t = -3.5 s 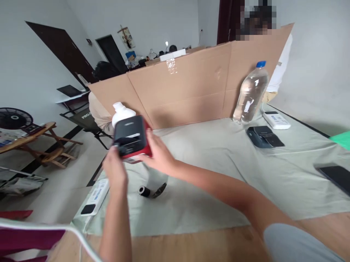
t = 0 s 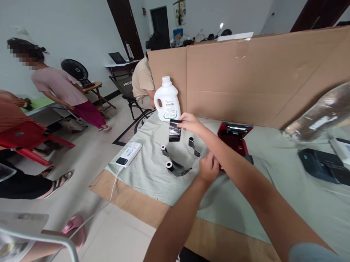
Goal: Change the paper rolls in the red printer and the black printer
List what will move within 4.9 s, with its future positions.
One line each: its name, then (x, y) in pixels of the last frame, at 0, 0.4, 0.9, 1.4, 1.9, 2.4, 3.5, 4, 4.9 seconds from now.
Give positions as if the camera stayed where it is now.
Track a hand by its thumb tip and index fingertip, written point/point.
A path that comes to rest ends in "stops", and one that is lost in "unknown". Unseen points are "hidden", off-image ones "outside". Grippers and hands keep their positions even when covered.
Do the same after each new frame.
red printer with black lid: (234, 143) (233, 149) (233, 148) (233, 152) (233, 151) (233, 153) (171, 120) (169, 125) (168, 125)
black paper roll with white core: (175, 127) (238, 147) (232, 154) (234, 160) (234, 163) (234, 163) (168, 122) (165, 127) (165, 126)
thin black paper roll: (191, 143) (191, 143) (191, 143) (191, 143) (191, 143) (191, 143) (191, 143) (191, 143) (284, 165)
left hand: (217, 156)/(219, 156) (216, 155)/(217, 154) (227, 167)/(232, 158) (228, 169)/(235, 166) (224, 159)/(224, 147) (223, 158)/(222, 144) (160, 117)/(162, 113) (157, 123)/(158, 120) (261, 223)/(268, 205)
right hand: (179, 126)/(179, 122) (244, 148)/(243, 144) (238, 140)/(236, 141) (246, 148)/(245, 141) (244, 152)/(249, 138) (250, 149)/(244, 144) (174, 127)/(175, 117) (174, 132)/(176, 126) (277, 164)/(276, 162)

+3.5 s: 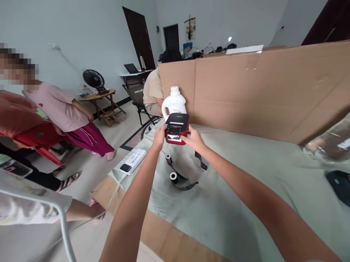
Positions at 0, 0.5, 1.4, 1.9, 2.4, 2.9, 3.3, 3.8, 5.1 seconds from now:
small black printer: (339, 186) (339, 186) (339, 186) (339, 186) (339, 186) (346, 186) (237, 159) (236, 164) (233, 164)
thin black paper roll: (199, 156) (199, 156) (306, 189) (235, 170) (184, 164) stops
left hand: (166, 126)/(169, 121) (163, 130)/(164, 128) outside/(289, 239) (282, 261)/(285, 239) (273, 255)/(279, 234) (276, 258)/(282, 235) (277, 260)/(282, 236) (266, 249)/(278, 233) (274, 256)/(278, 237)
right hand: (180, 136)/(182, 125) (180, 141)/(183, 135) (298, 186)/(297, 184) (233, 168)/(230, 163) (196, 160)/(200, 149) (326, 181)/(349, 167) (231, 160)/(246, 148) (195, 159)/(201, 150) (223, 152)/(222, 146)

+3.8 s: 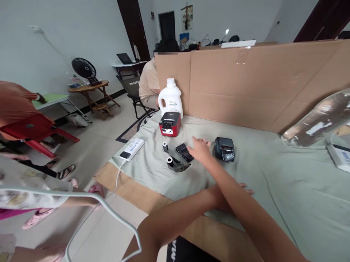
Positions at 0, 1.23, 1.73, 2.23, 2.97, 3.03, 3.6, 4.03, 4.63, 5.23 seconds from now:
small black printer: (224, 149) (222, 150) (223, 150) (224, 150) (229, 152) (230, 154) (233, 157) stops
left hand: (243, 212)/(253, 201) (248, 216)/(254, 203) (248, 215)/(254, 202) (248, 216)/(255, 203) (234, 178)/(229, 182) (229, 170)/(228, 174) (220, 154)/(223, 148) (227, 158)/(229, 147) (227, 147)/(225, 135) (230, 152)/(233, 151)
right hand: (190, 146)/(195, 139) (214, 140)/(214, 135) unknown

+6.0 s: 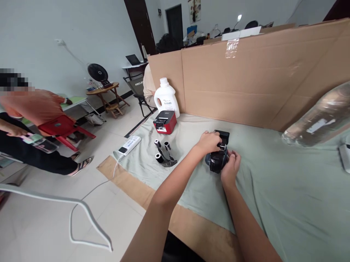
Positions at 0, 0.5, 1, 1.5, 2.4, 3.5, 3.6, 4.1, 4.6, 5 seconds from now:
small black printer: (218, 154) (217, 152) (216, 152) (214, 146) (214, 146) (213, 154) (212, 153) (273, 156) (331, 180) (331, 180)
black paper roll with white core: (159, 158) (159, 158) (159, 158) (200, 154) (218, 149) hidden hidden hidden hidden hidden
black paper roll with white core: (219, 148) (133, 143) (139, 151) stops
left hand: (219, 147)/(221, 144) (137, 144)/(134, 144) (151, 152)/(146, 151) (194, 153)/(195, 151) (211, 167)/(208, 166) (215, 175)/(210, 181) (216, 182)/(212, 186) (218, 185)/(211, 188) (218, 181)/(210, 186) (152, 118)/(152, 118)
right hand: (233, 155)/(231, 151) (232, 154)/(230, 151) (230, 153)/(229, 151) (197, 155)/(196, 150) (221, 150)/(220, 147) (210, 151)/(220, 142) (205, 154)/(219, 142) (265, 157)/(283, 148) (280, 155)/(301, 141) (176, 133)/(180, 124)

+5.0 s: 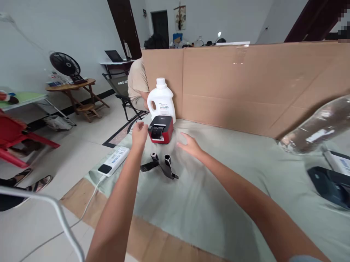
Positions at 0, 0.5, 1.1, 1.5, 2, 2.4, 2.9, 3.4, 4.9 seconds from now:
red printer with black lid: (161, 129) (177, 128) (232, 167) (233, 168) (235, 164) (237, 166) (236, 166) (229, 165) (229, 165)
black paper roll with white core: (157, 132) (175, 136) (232, 179) (232, 179) (232, 173) (232, 173) (227, 159) (206, 131) (166, 138)
left hand: (147, 126)/(147, 124) (163, 127)/(164, 130) (216, 171)/(216, 159) (217, 178)/(220, 168) (214, 176)/(220, 171) (216, 181)/(222, 175) (216, 182)/(221, 176) (209, 173)/(212, 170) unknown
right hand: (178, 143)/(180, 132) (174, 144)/(182, 126) (231, 188)/(251, 165) (231, 187)/(250, 165) (234, 186)/(247, 165) (251, 166)/(241, 163) (233, 165)/(231, 164) (205, 132)/(202, 126) (156, 152)/(156, 148)

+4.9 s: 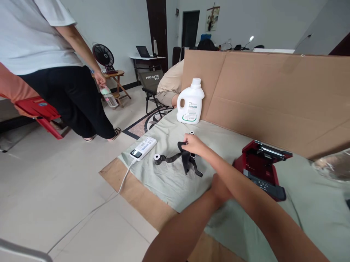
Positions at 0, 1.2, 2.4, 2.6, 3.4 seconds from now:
red printer with black lid: (261, 170) (261, 170) (260, 178) (258, 176) (256, 178)
black paper roll with white core: (183, 147) (254, 170) (258, 185) stops
right hand: (184, 148)/(184, 145) (257, 171)/(250, 168) (284, 184)/(265, 177) (288, 189)/(264, 177) (288, 197)/(286, 184)

